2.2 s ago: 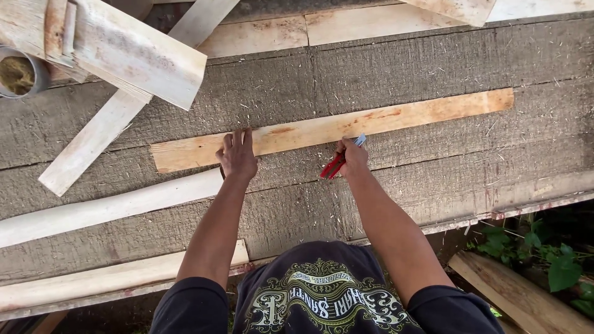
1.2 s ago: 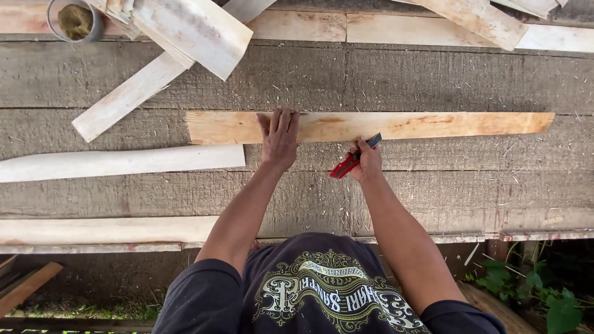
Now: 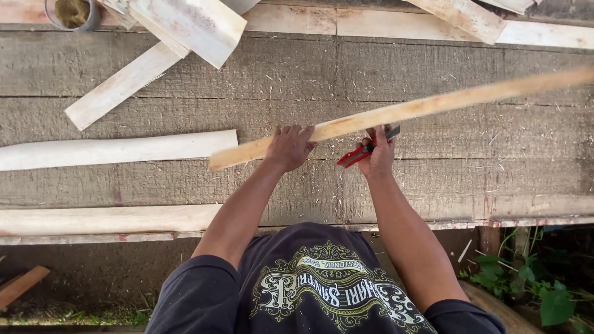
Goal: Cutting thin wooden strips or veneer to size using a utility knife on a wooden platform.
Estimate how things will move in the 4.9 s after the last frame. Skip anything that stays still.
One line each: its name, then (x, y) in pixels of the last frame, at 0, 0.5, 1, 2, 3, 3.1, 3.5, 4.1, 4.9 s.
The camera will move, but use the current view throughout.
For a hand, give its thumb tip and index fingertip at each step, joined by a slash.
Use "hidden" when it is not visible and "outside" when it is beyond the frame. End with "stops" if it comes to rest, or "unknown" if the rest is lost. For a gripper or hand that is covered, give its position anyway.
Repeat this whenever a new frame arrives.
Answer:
long tan veneer strip with orange stains: (408, 110) (303, 72) (156, 112) (140, 150) (144, 147) (144, 147) (147, 145) (130, 154) (122, 183)
red utility knife: (368, 148) (331, 154) (318, 171) (332, 170) (313, 143) (313, 142) (312, 152) (322, 172) (318, 181)
left hand: (316, 143)/(311, 127) (291, 115)/(287, 109) (197, 133)/(194, 133) (296, 162)/(300, 135) (293, 153)/(299, 130) (293, 153)/(299, 130) (293, 150)/(297, 128) (287, 168)/(295, 143) (254, 192)/(251, 162)
right hand: (384, 125)/(387, 125) (319, 138)/(323, 126) (300, 158)/(302, 161) (332, 159)/(333, 162) (310, 141)/(314, 145) (310, 140)/(312, 143) (311, 156)/(314, 155) (312, 160)/(317, 164) (307, 177)/(313, 172)

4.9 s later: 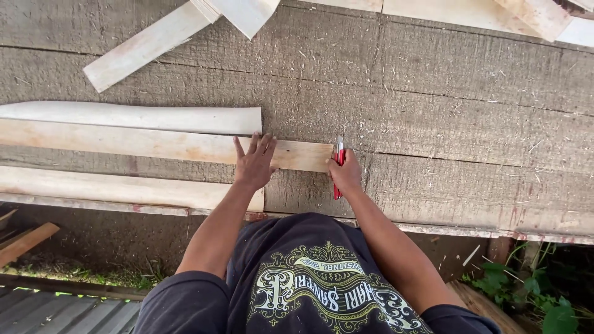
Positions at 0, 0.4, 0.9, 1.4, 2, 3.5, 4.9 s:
long tan veneer strip with orange stains: (148, 143) (149, 145) (134, 147) (135, 144) (149, 139) (148, 139) (189, 136)
left hand: (273, 169)/(274, 139) (276, 168)/(274, 139) (269, 172)/(264, 143) (270, 168)/(267, 149) (275, 147)/(262, 145) (285, 164)/(281, 140) (249, 157)/(258, 127)
right hand: (328, 162)/(334, 158) (335, 153)/(342, 150) (329, 155)/(336, 151) (331, 150)/(334, 150) (338, 151)/(335, 155) (326, 155)/(332, 151) (327, 162)/(325, 134)

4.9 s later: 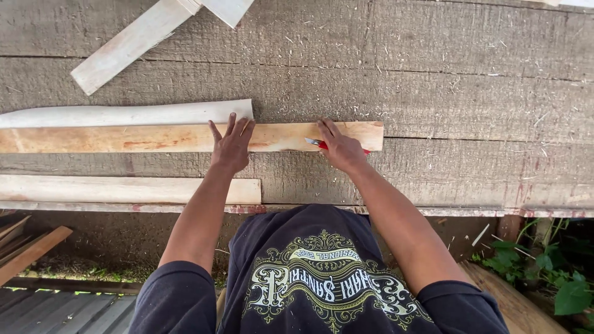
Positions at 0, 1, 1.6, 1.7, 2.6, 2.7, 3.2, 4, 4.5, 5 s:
long tan veneer strip with orange stains: (181, 138) (202, 127) (227, 142) (241, 148) (378, 159) (386, 162) (446, 179) (488, 189) (512, 178) (521, 176)
red utility knife: (332, 147) (354, 159) (370, 165) (382, 170) (479, 191) (485, 193) (528, 200) (576, 209) outside outside
left hand: (245, 153)/(251, 122) (245, 142)/(256, 115) (281, 164)/(291, 135) (295, 168)/(305, 140) (414, 180)/(418, 156) (416, 183)/(419, 156) (473, 193)/(476, 167) (530, 205)/(537, 181) (554, 198)/(561, 175) (554, 191)/(559, 172)
right hand: (324, 151)/(319, 122) (348, 159)/(352, 132) (363, 167)/(364, 142) (375, 173)/(377, 146) (474, 192)/(477, 171) (481, 193)/(483, 173) (525, 196)/(529, 182) (573, 208)/(579, 198) outside outside

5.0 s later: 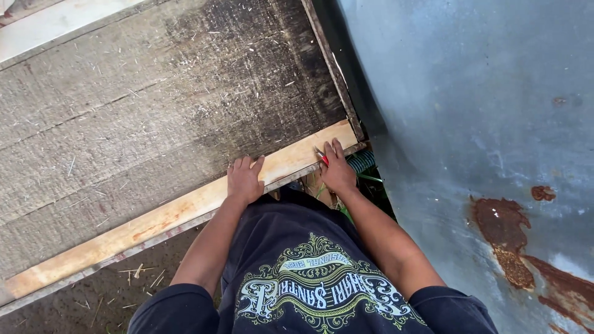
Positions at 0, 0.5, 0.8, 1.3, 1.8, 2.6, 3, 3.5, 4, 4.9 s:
long tan veneer strip with orange stains: (186, 207) (189, 203) (187, 202) (192, 204) (165, 210) (129, 218) (131, 219) (124, 224) stops
red utility knife: (328, 164) (331, 165) (331, 165) (335, 167) (308, 176) (297, 165) (285, 148) (280, 146) stops
left hand: (262, 184)/(262, 159) (263, 181)/(263, 156) (263, 181)/(264, 156) (267, 181)/(268, 156) (235, 187)/(244, 158) (259, 161)/(258, 136) (264, 162)/(266, 136) stops
right hand: (322, 165)/(327, 144) (327, 165)/(330, 145) (327, 165)/(331, 145) (329, 166)/(336, 146) (299, 175)/(304, 156) (293, 162)/(293, 159) (279, 155)/(287, 153) stops

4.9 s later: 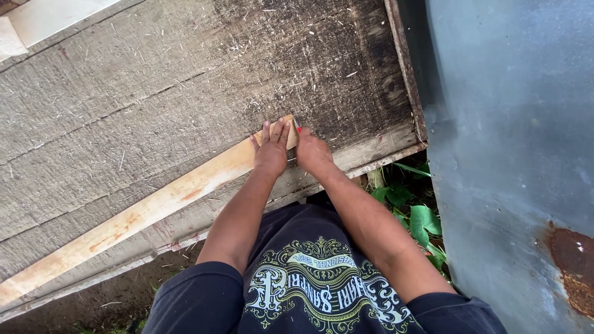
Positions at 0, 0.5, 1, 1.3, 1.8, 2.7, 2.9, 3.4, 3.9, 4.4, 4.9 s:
red utility knife: (302, 135) (307, 145) (314, 158) (303, 137) (301, 137) (310, 153) (312, 159) (303, 137) (300, 136) (302, 137) (307, 149)
right hand: (301, 144)/(305, 141) (307, 154)/(312, 153) (313, 164)/(319, 164) (301, 148)/(308, 146) (299, 147)/(306, 145) (310, 162)/(313, 159) (313, 168)/(317, 166) (301, 146)/(308, 144) (299, 146)/(305, 143) (301, 147)/(306, 144) (311, 160)/(312, 153)

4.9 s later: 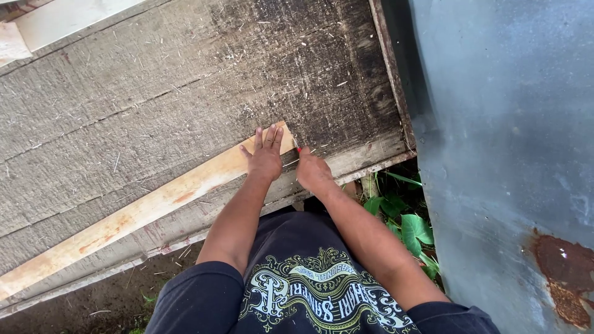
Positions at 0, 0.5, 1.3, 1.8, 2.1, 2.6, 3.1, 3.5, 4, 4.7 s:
long tan veneer strip with orange stains: (144, 210) (145, 212) (142, 212) (146, 214) (144, 212) (145, 213) (151, 210) (160, 211) (168, 212) (166, 211)
red utility knife: (302, 153) (307, 164) (298, 145) (307, 164) (315, 169) (299, 144) (306, 156) (316, 165) (302, 143) (314, 166)
left hand: (271, 158)/(279, 132) (275, 159)/(280, 133) (280, 156)/(281, 131) stops
right hand: (306, 164)/(306, 157) (306, 174)/(310, 173) (298, 156)/(303, 153) (309, 174)/(310, 171) (312, 178)/(318, 177) (298, 154)/(305, 149) (308, 167)/(310, 162) (316, 175)/(321, 174) (305, 152)/(308, 148) (317, 176)/(321, 168)

